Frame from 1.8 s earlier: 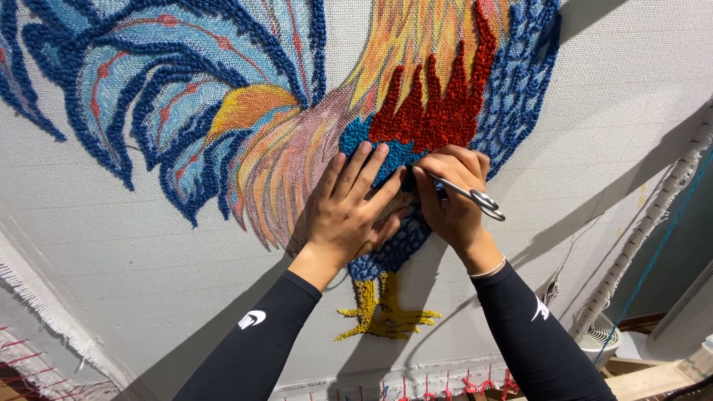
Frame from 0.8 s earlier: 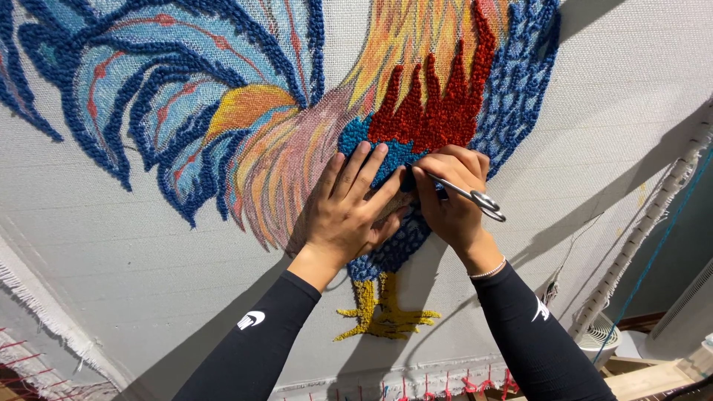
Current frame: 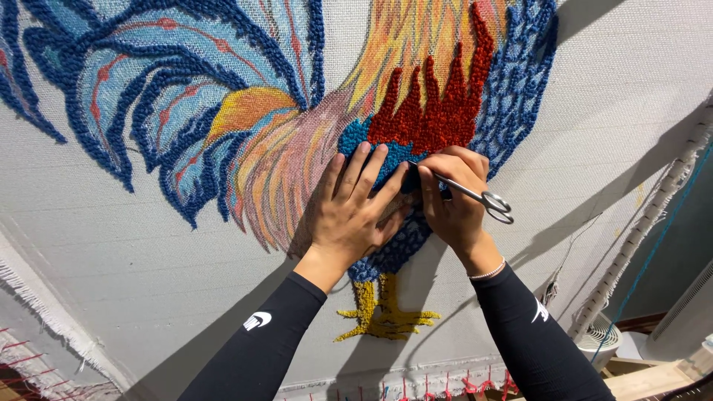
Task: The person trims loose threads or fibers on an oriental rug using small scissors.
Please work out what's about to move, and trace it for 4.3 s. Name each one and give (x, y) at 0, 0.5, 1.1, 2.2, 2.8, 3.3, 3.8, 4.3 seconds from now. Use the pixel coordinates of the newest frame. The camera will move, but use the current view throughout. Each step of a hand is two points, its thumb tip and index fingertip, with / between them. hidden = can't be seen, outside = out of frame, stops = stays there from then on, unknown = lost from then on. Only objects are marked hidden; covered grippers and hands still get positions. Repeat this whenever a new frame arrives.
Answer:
small silver scissors: (466, 190) (458, 188) (516, 247) (481, 224) (458, 217) (462, 210) (463, 210) (477, 218)
left hand: (404, 204)/(405, 164) (405, 199)/(404, 158) (412, 215)/(410, 164) (403, 221)/(389, 187) (411, 226)/(403, 191) (414, 223)/(404, 187) (413, 222)/(404, 187) (416, 227)/(400, 193)
right hand: (420, 166)/(423, 167) (416, 162)/(418, 161) (474, 232)/(473, 226) (437, 205)/(438, 199) (420, 194)/(423, 190) (422, 195)/(426, 189) (422, 194)/(424, 188) (435, 201)/(439, 196)

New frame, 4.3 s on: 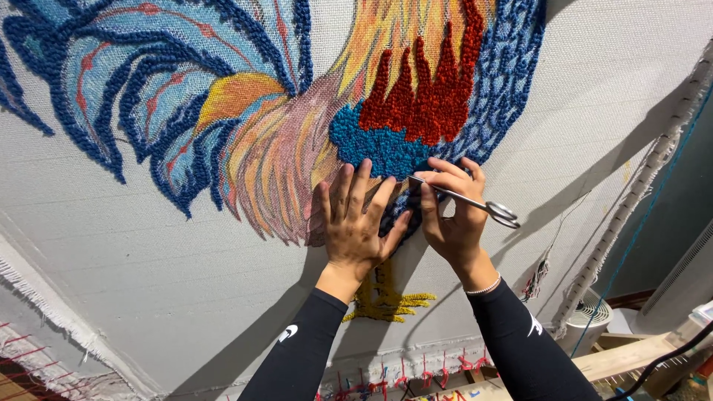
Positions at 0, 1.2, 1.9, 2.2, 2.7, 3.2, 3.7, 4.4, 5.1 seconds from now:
small silver scissors: (467, 200) (456, 195) (450, 196) (459, 196) (451, 199) (450, 196) (481, 197) (481, 187) (484, 186)
left hand: (407, 212)/(391, 179) (410, 212)/(397, 176) (409, 212)/(399, 176) (409, 209)/(397, 174) (406, 213)/(399, 175) (410, 213)/(400, 176) (412, 213)/(402, 178) (421, 199)/(414, 161) (423, 198)/(418, 161)
right hand: (424, 185)/(428, 180) (417, 178)/(420, 172) (415, 174)/(416, 170) (418, 179)/(421, 175) (414, 176)/(413, 173) (413, 175)/(414, 172) (436, 173)/(439, 167) (436, 167)/(439, 160) (440, 167)/(444, 159)

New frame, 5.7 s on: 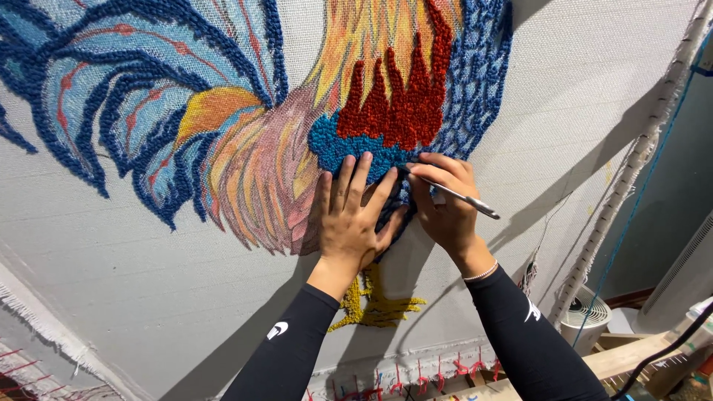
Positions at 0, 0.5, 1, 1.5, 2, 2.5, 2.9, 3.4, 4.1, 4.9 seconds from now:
left hand: (400, 205)/(394, 168) (402, 209)/(394, 173) (402, 211)/(395, 178) (399, 211)/(391, 174) (398, 211)/(391, 175) (402, 210)/(393, 176) (403, 210)/(396, 172) (403, 206)/(395, 170) (394, 185)/(384, 150) (390, 188)/(387, 157)

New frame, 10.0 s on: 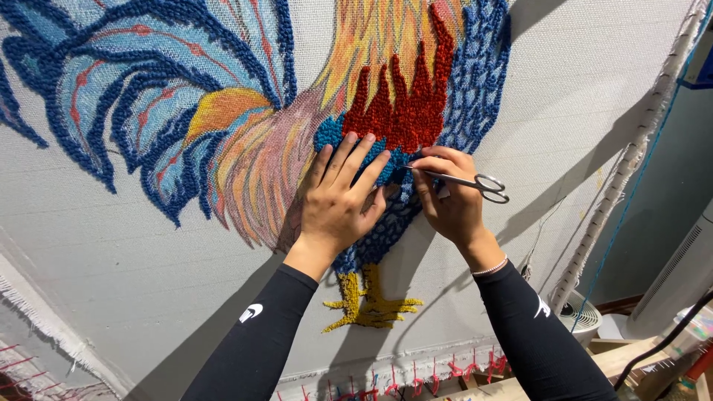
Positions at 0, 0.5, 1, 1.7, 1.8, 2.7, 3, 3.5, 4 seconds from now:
small silver scissors: (458, 180) (459, 186) (441, 183) (437, 187) (438, 187) (450, 177) stops
right hand: (415, 171)/(417, 164) (415, 170)/(415, 162) (400, 166)/(400, 159) (396, 164)/(397, 158) (398, 165)/(398, 159) (406, 164)/(409, 158) stops

